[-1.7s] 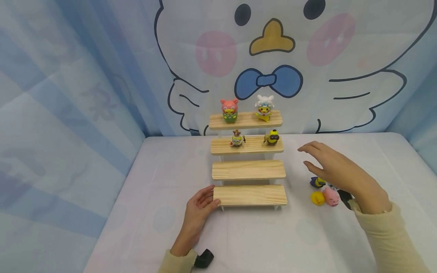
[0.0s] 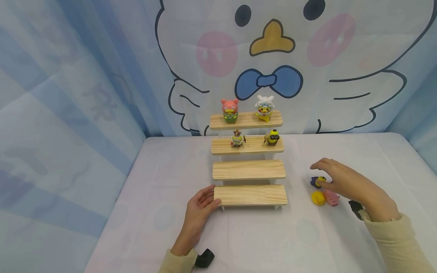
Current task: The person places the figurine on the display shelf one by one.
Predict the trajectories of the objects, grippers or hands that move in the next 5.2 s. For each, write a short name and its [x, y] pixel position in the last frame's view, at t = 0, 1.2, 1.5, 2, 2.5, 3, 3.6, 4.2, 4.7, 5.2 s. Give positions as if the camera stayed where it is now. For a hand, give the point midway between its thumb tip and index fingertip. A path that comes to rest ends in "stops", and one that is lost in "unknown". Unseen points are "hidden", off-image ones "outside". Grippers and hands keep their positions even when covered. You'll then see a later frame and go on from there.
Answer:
yellow minion figurine with purple cape: [318, 182] [318, 181] [316, 179] [312, 176] [307, 173] [303, 172] [297, 169] [290, 167] [282, 164] [271, 163]
right hand: [313, 179] [314, 184] [314, 183] [311, 181] [306, 178] [303, 177] [299, 175] [293, 173] [284, 169] [275, 168]

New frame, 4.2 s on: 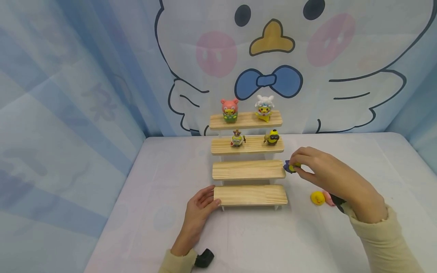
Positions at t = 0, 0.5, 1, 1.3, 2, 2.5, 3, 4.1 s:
yellow minion figurine with purple cape: [290, 167] [282, 164] [271, 162] [265, 162] [255, 164] [246, 166] [242, 166] [240, 165]
right hand: [293, 173] [284, 169] [275, 168] [269, 166] [257, 167] [248, 168] [243, 168] [240, 168]

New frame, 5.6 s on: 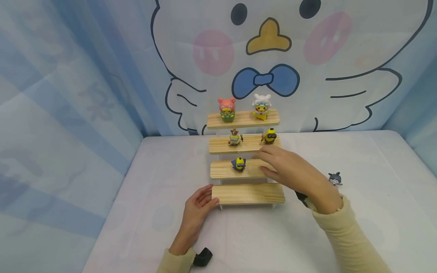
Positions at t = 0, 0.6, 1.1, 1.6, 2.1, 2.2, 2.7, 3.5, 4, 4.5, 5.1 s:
right hand: [257, 164] [271, 167] [281, 170] [291, 172] [303, 174] [305, 175] [315, 177] [327, 178] stops

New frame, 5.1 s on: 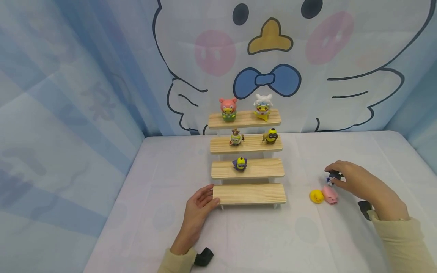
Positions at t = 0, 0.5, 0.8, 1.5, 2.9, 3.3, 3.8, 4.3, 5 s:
dark gray and white Kuromi figurine: [334, 177] [326, 173] [322, 172] [313, 170] [296, 166] [290, 165] [282, 165] [275, 164] [271, 164]
right hand: [328, 178] [319, 175] [317, 174] [308, 172] [293, 167] [288, 166] [280, 165] [273, 164] [267, 164]

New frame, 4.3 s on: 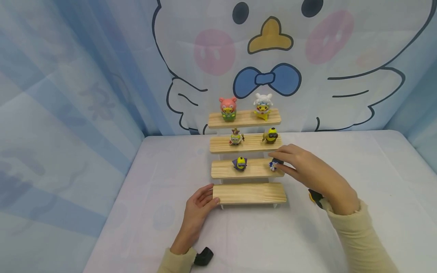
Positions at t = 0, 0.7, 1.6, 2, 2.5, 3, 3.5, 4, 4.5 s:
right hand: [273, 164] [267, 164] [266, 162] [268, 160] [274, 159] [284, 163] [293, 169] [299, 176] [306, 183]

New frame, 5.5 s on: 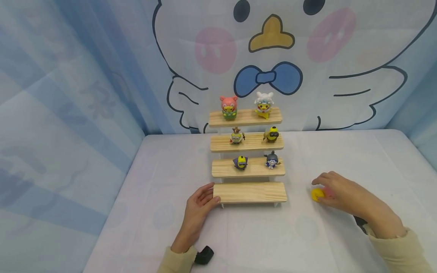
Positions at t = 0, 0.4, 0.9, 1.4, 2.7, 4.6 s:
yellow rubber duck: [317, 194] [317, 194] [317, 195] [315, 192] [299, 188] [252, 194]
right hand: [314, 195] [315, 198] [315, 198] [312, 196] [297, 192] [252, 195]

